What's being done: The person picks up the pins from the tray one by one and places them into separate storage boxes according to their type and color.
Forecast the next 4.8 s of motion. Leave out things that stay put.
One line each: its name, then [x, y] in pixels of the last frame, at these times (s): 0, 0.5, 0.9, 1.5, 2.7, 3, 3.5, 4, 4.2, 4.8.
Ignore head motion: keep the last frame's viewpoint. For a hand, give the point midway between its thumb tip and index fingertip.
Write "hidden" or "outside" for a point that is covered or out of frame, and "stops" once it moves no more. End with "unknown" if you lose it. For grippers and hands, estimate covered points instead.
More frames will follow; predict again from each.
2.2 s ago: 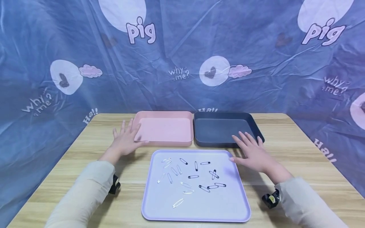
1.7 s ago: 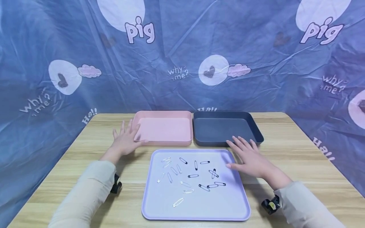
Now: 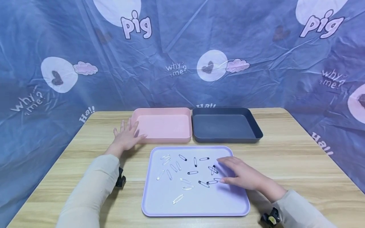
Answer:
black safety pin: [218, 179] [218, 179] [218, 179] [219, 179] [217, 178] [217, 177] [215, 173] [210, 167] [209, 164] [205, 152]
right hand: [223, 171] [222, 177] [222, 179] [222, 182] [223, 179] [222, 179] [220, 177] [215, 170] [214, 166] [210, 154]

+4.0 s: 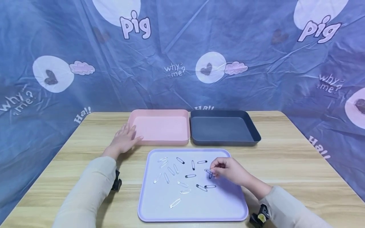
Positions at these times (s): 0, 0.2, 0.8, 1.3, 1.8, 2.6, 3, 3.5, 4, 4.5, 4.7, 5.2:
black safety pin: [209, 171] [208, 168] [204, 155] [202, 150] [197, 143] [188, 136] [185, 132] [182, 130] [176, 127] [172, 125] [170, 124] [168, 125]
right hand: [215, 173] [214, 170] [210, 158] [207, 152] [203, 145] [194, 138] [191, 134] [187, 131] [180, 128] [176, 127] [175, 126] [172, 126]

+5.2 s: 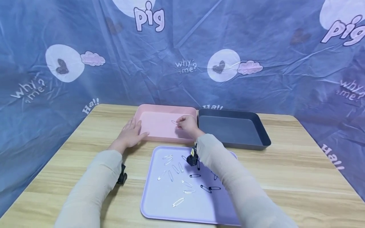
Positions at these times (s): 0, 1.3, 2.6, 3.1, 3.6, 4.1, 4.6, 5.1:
right hand: [180, 124] [178, 125] [179, 125] [181, 129] [186, 131] [190, 133] [197, 138] [203, 143]

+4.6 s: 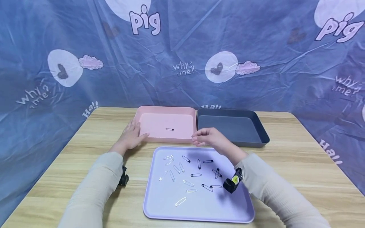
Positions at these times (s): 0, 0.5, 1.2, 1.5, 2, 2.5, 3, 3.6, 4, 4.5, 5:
right hand: [197, 139] [203, 144] [215, 152] [218, 157] [220, 165] [222, 168] [222, 170] [222, 164] [221, 164] [222, 168] [223, 170]

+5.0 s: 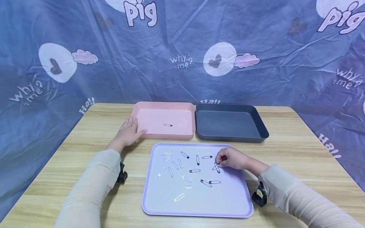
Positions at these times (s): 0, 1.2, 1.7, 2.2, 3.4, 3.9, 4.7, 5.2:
black safety pin: [216, 166] [214, 155] [208, 146] [202, 142] [186, 126] [182, 125] [177, 123] [174, 123]
right hand: [223, 167] [220, 158] [214, 150] [209, 144] [192, 128] [187, 127] [182, 124] [179, 123]

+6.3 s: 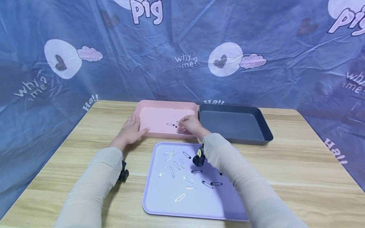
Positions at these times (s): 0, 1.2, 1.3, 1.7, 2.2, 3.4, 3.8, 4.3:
right hand: [182, 125] [188, 130] [189, 131] [192, 135] [197, 140] [210, 151] [215, 154] [216, 158]

